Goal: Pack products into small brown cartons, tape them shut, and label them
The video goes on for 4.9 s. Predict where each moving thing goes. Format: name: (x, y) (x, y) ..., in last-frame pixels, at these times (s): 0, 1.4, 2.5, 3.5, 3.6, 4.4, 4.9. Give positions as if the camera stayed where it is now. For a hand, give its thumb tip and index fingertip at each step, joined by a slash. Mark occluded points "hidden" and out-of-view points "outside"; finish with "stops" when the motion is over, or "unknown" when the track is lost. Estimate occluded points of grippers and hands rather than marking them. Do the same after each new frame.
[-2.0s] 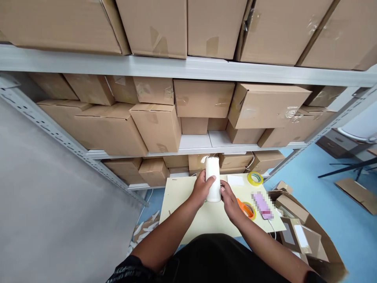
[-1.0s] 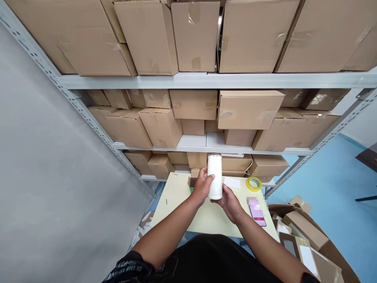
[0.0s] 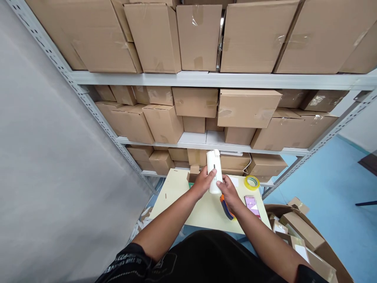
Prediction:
white cylindrical bottle: (214, 171) (210, 174) (215, 172) (211, 173) (212, 173) (206, 172) (189, 162)
left hand: (217, 170)/(215, 168) (214, 170)/(208, 166) (212, 168)/(213, 171) (220, 174)/(212, 168) (218, 173)/(210, 166) (204, 166)/(205, 164) (190, 162)/(187, 156)
right hand: (217, 181)/(216, 177) (214, 184)/(214, 180) (221, 176)/(214, 179) (210, 189)/(216, 178) (213, 187)/(216, 178) (207, 180)/(205, 173) (200, 179)/(204, 173)

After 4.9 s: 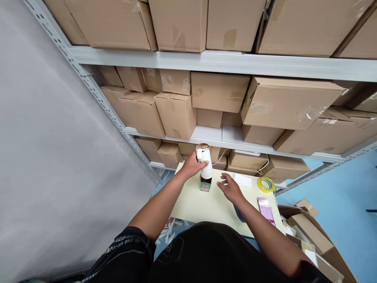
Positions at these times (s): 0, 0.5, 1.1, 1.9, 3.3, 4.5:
white cylindrical bottle: (204, 161) (207, 168) (208, 176) (205, 178) (205, 178) hidden
small green and white product box: (205, 184) (205, 184) (204, 178) stops
left hand: (208, 163)/(203, 155) (207, 169)/(206, 159) (205, 179)/(207, 171) (201, 179)/(205, 178) stops
right hand: (217, 182)/(220, 174) (210, 190)/(211, 177) (210, 194)/(210, 186) (204, 181)/(205, 177) (204, 179)/(204, 179) (209, 185)/(209, 177)

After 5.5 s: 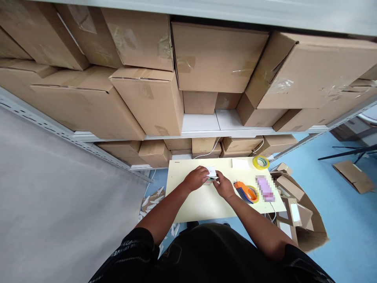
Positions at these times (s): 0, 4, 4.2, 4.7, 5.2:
right hand: (214, 181)/(214, 172) outside outside outside unknown

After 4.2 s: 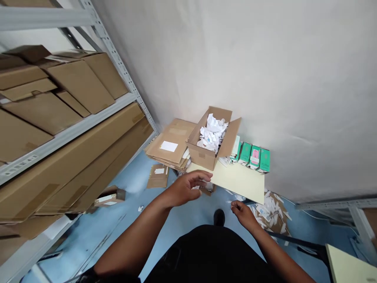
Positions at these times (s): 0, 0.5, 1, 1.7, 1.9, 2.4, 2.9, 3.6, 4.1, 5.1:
small brown carton with white label: (171, 142) (171, 142) (170, 144) (166, 142) (159, 137) (162, 118) (163, 128) (161, 139) (160, 128) (157, 139)
left hand: (205, 192)/(203, 187) (180, 168)/(179, 161) (161, 152)/(154, 150) (148, 145)/(149, 144) (141, 138)/(145, 137) (151, 141)/(156, 136) (162, 137)/(162, 135) (158, 139)/(158, 138) (136, 132)/(141, 130) (139, 158)/(142, 145)
right hand: (231, 206)/(230, 206) (219, 181)/(218, 184) (196, 175)/(197, 177) (178, 166)/(179, 169) (169, 160)/(170, 161) unknown

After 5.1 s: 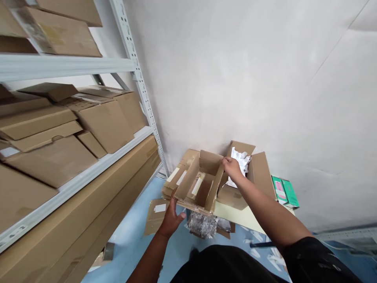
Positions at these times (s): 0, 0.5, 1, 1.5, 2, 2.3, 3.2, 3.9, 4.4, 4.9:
small brown carton with white label: (200, 182) (213, 195) (357, 231) outside outside outside hidden outside outside outside
left hand: (187, 210)/(179, 189) (182, 208)/(170, 201) outside/(317, 244) outside outside outside outside outside outside outside
right hand: (223, 161)/(221, 164) (279, 166)/(258, 163) outside/(347, 242) outside outside unknown

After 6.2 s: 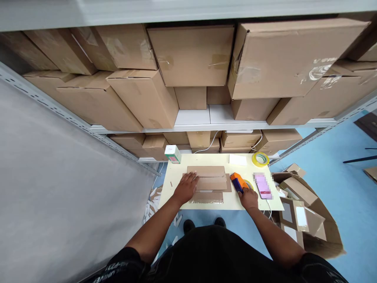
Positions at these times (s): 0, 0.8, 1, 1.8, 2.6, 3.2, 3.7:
small brown carton with white label: (208, 183) (202, 190) (202, 190) (202, 190) (203, 186) (204, 187) (208, 182)
orange and blue tape dispenser: (240, 184) (204, 174) (205, 174) (204, 175) (203, 175) (204, 175) (248, 174)
right hand: (240, 192)/(241, 191) (207, 176)/(213, 176) (207, 176)/(213, 176) (205, 176)/(212, 177) (203, 178)/(209, 177) (204, 178)/(209, 177) (246, 176)/(251, 176)

